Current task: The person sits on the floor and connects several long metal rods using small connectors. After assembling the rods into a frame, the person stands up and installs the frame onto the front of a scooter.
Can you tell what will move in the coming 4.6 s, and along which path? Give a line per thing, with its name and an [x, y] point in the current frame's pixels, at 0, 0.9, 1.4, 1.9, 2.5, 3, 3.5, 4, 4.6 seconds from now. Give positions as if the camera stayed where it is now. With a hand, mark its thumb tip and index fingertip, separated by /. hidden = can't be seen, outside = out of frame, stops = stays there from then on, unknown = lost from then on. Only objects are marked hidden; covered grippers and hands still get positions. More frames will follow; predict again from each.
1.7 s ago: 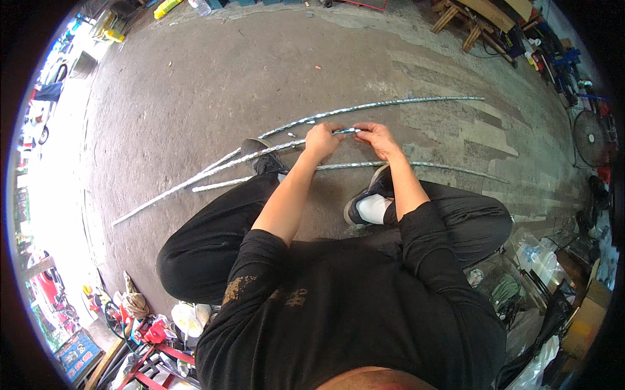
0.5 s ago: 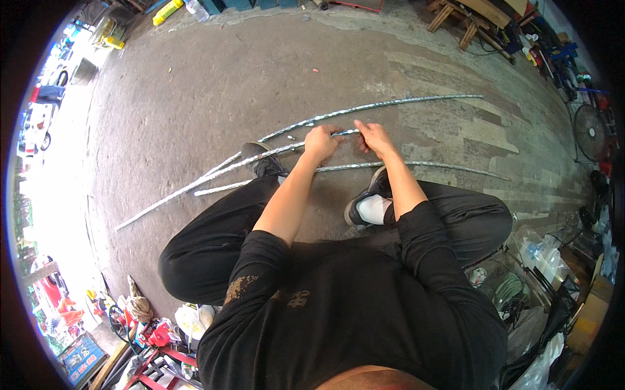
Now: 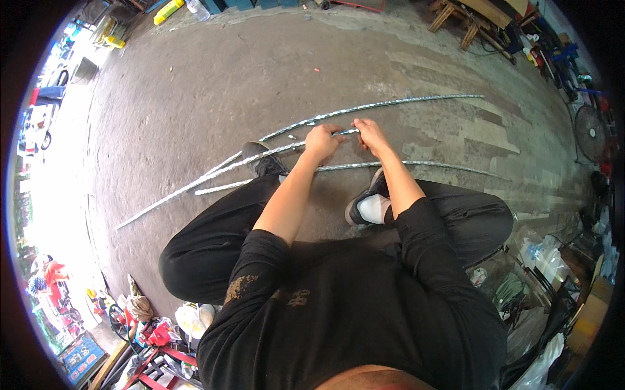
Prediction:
long metal rod: [236, 165] [235, 165] [236, 165] [236, 165] [235, 166] [233, 157] [235, 161] [239, 159] [198, 210]
left hand: [343, 139]/[340, 131] [344, 140]/[342, 131] [344, 140]/[341, 131] [344, 140]/[341, 131] [344, 140]/[341, 131] [337, 119]/[332, 111] [340, 129]/[336, 121] [336, 138]/[334, 134] [150, 8]/[158, 34]
right hand: [354, 120]/[352, 125] [355, 120]/[351, 124] [354, 122]/[351, 128] [354, 119]/[350, 127] [355, 124]/[351, 127] [345, 99]/[345, 111] [347, 115]/[349, 126] [343, 123]/[352, 134] [183, 49]/[177, 59]

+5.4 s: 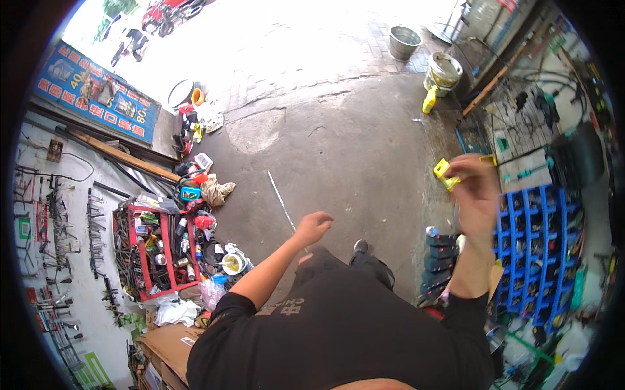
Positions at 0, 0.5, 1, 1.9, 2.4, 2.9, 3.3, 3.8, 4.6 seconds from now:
left hand: [327, 223]/[330, 219] [320, 88]/[322, 89] [327, 16]/[328, 20] outside outside outside outside outside outside

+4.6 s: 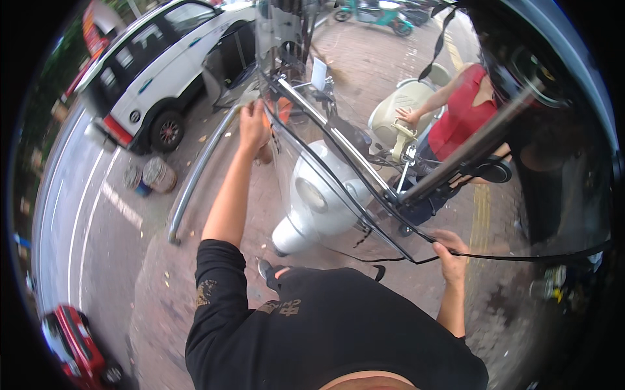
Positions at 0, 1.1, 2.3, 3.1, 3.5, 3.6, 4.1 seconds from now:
scooter canopy with clear windshield: [391, 136] [374, 57] [361, 57] [357, 59] stops
left hand: [262, 102]/[260, 102] outside outside outside outside outside outside
right hand: [434, 247]/[435, 242] [543, 76]/[571, 60] [551, 61]/[560, 39] [539, 39]/[552, 31] [541, 47]/[557, 39] [543, 51]/[559, 43] unknown

